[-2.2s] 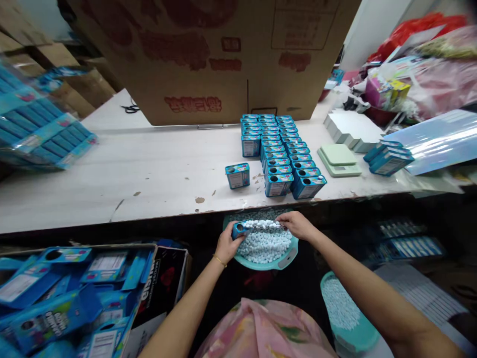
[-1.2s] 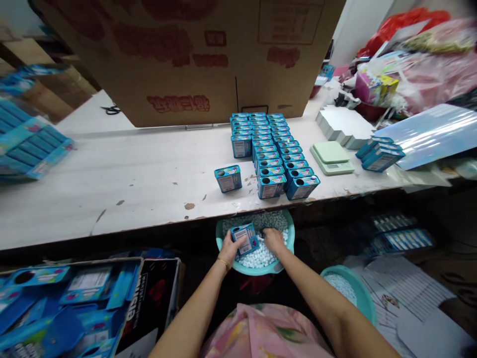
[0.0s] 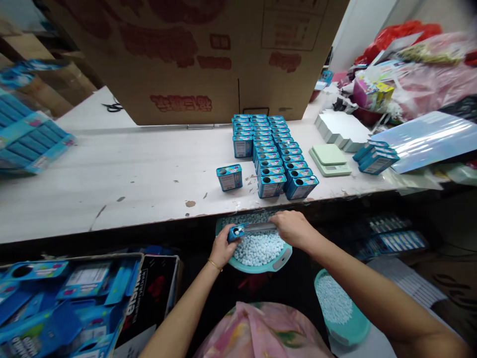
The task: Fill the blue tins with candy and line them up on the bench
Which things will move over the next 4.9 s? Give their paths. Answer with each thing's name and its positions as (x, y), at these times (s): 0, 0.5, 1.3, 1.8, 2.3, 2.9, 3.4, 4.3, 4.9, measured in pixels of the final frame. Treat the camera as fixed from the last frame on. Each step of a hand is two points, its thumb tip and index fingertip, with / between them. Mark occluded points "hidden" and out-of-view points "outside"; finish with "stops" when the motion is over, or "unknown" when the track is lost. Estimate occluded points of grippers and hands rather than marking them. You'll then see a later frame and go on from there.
metal scoop: (259, 228) (259, 231) (253, 231) (254, 230) (270, 232) (258, 227) (254, 230) (276, 233) (265, 238)
blue candy tin: (236, 233) (243, 235) (236, 235) (238, 234) (237, 235) (229, 234) (240, 235) (229, 188) (244, 161)
blue candy tin: (230, 178) (230, 178) (230, 178) (230, 178) (230, 178) (230, 178) (230, 178) (228, 172) (243, 148)
left hand: (239, 240)/(237, 227) (244, 234)/(239, 227) (240, 241)/(239, 227) (239, 241)/(238, 227) (240, 235)/(233, 227) (231, 240)/(224, 228) (241, 242)/(239, 229) (233, 194)/(220, 171) (209, 177)/(193, 163)
right hand: (282, 226)/(275, 228) (265, 234)/(260, 233) (273, 228)/(267, 230) (267, 226)/(265, 228) (283, 231)/(276, 232) (274, 227)/(268, 227) (270, 228)/(265, 229) (294, 234)/(284, 234) (282, 241)/(275, 240)

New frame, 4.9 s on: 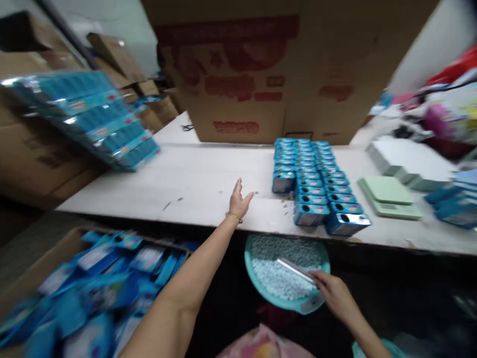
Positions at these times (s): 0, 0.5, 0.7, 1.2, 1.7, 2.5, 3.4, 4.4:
metal scoop: (297, 271) (299, 275) (297, 277) (287, 271) (297, 263) (291, 255) (302, 264) (289, 258)
blue candy tin: hidden hidden (104, 298) (218, 273) (252, 276) (265, 257) (269, 256) (269, 255)
left hand: (250, 194)/(239, 180) (141, 279)/(132, 258) (113, 311)/(118, 282) (211, 271)/(215, 253) (254, 299)/(250, 264) (274, 260)/(263, 250) (267, 254)/(264, 247) (271, 262)/(272, 250)
right hand: (317, 280)/(307, 276) (313, 286)/(309, 280) (312, 289)/(308, 283) (305, 280)/(298, 276) (308, 270)/(301, 267) (312, 260)/(303, 258) (316, 267)/(309, 267) (312, 261)/(302, 260)

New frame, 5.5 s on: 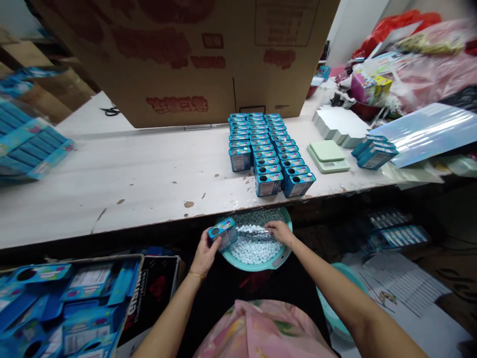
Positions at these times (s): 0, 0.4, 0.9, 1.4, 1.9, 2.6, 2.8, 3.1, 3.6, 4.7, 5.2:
metal scoop: (254, 232) (252, 228) (266, 224) (257, 234) (260, 225) (271, 216) (272, 222) (268, 229) (265, 238) (251, 236) (278, 212)
blue candy tin: (224, 234) (233, 233) (237, 230) (237, 232) (238, 233) (227, 226) (238, 178) (242, 165) stops
blue candy tin: hidden hidden hidden hidden hidden hidden hidden hidden outside (248, 251) (231, 248)
left hand: (220, 237)/(215, 228) (235, 238)/(233, 227) (235, 236)/(231, 226) (233, 231)/(229, 224) (238, 237)/(235, 227) (223, 230)/(221, 217) (234, 179)/(233, 170) (218, 183)/(211, 170) (15, 336)/outside (240, 241)/(238, 232) (224, 245)/(225, 241)
right hand: (269, 229)/(264, 229) (272, 224)/(265, 228) (286, 221)/(278, 221) (263, 232)/(259, 231) (278, 223)/(270, 224) (289, 217)/(279, 217) (288, 225)/(280, 224) (284, 234)/(278, 232) (277, 242)/(274, 239) (253, 245)/(249, 242) (288, 220)/(284, 218)

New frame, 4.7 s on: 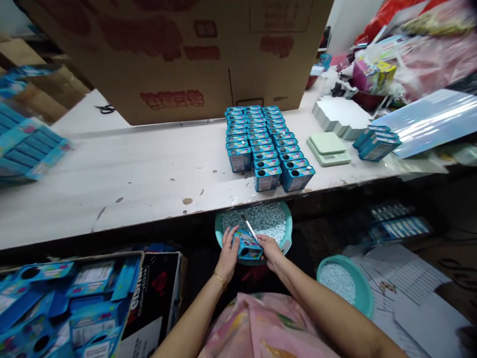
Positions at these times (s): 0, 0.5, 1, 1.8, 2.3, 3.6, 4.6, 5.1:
metal scoop: (251, 231) (278, 207) (254, 223) (249, 225) (275, 220) (248, 223) (254, 221) (250, 223)
blue candy tin: (248, 246) (231, 244) (221, 233) (234, 230) (225, 227) (238, 228) (227, 229) (237, 228)
left hand: (239, 237)/(237, 228) (223, 240)/(225, 236) (221, 240)/(215, 230) (236, 237)/(233, 224) (224, 235)/(219, 223) (235, 233)/(235, 221) (225, 236)/(221, 225) (233, 236)/(231, 224)
right hand: (253, 240)/(249, 237) (288, 215)/(283, 213) (266, 222)/(260, 220) (266, 221)/(260, 223) (287, 219)/(281, 221) (263, 220)/(260, 223) (269, 218)/(263, 219) (265, 220)/(263, 223)

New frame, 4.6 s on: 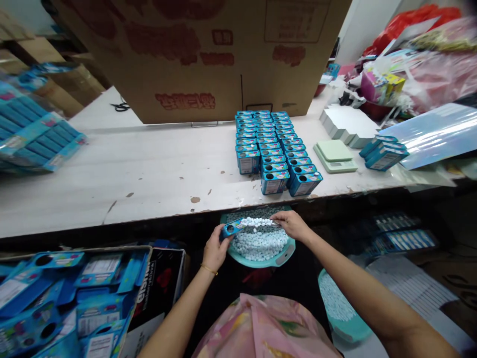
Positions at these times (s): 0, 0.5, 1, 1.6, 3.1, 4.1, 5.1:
metal scoop: (259, 223) (256, 225) (261, 229) (258, 223) (268, 232) (279, 224) (260, 244)
blue candy tin: (232, 230) (242, 229) (227, 231) (233, 232) (233, 235) (236, 186) (248, 170)
blue candy tin: hidden hidden hidden hidden (127, 273) (127, 273) (112, 274)
left hand: (230, 237)/(226, 225) (238, 237)/(237, 225) (225, 238)/(219, 229) (231, 238)/(228, 227) (224, 243)/(225, 230) (230, 193)/(228, 182) (125, 271)/(119, 256)
right hand: (275, 221)/(268, 221) (272, 223)/(269, 226) (268, 229)/(262, 227) (274, 222)/(267, 224) (281, 230)/(273, 230) (298, 227)/(288, 225) (271, 247)/(271, 250)

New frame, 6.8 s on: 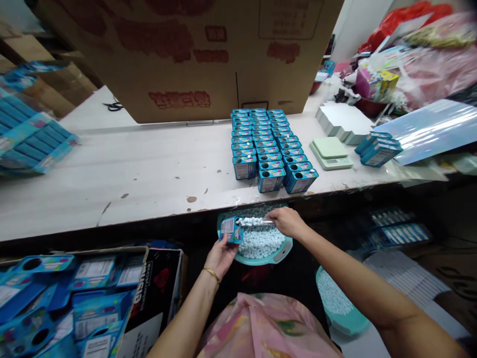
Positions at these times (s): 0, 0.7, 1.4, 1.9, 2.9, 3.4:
metal scoop: (256, 221) (254, 217) (271, 229) (255, 227) (254, 221) (263, 229)
blue candy tin: (231, 231) (239, 229) (238, 236) (234, 232) (240, 228) (239, 230)
left hand: (228, 235)/(229, 232) (239, 237)/(229, 222) (238, 231)/(233, 227) (232, 232)/(228, 227) (243, 235)/(241, 222) (239, 227)/(234, 223)
right hand: (275, 220)/(267, 221) (264, 214)/(260, 217) (285, 229)/(279, 230) (267, 227)/(261, 226) (265, 218)/(261, 217) (276, 229)/(270, 229)

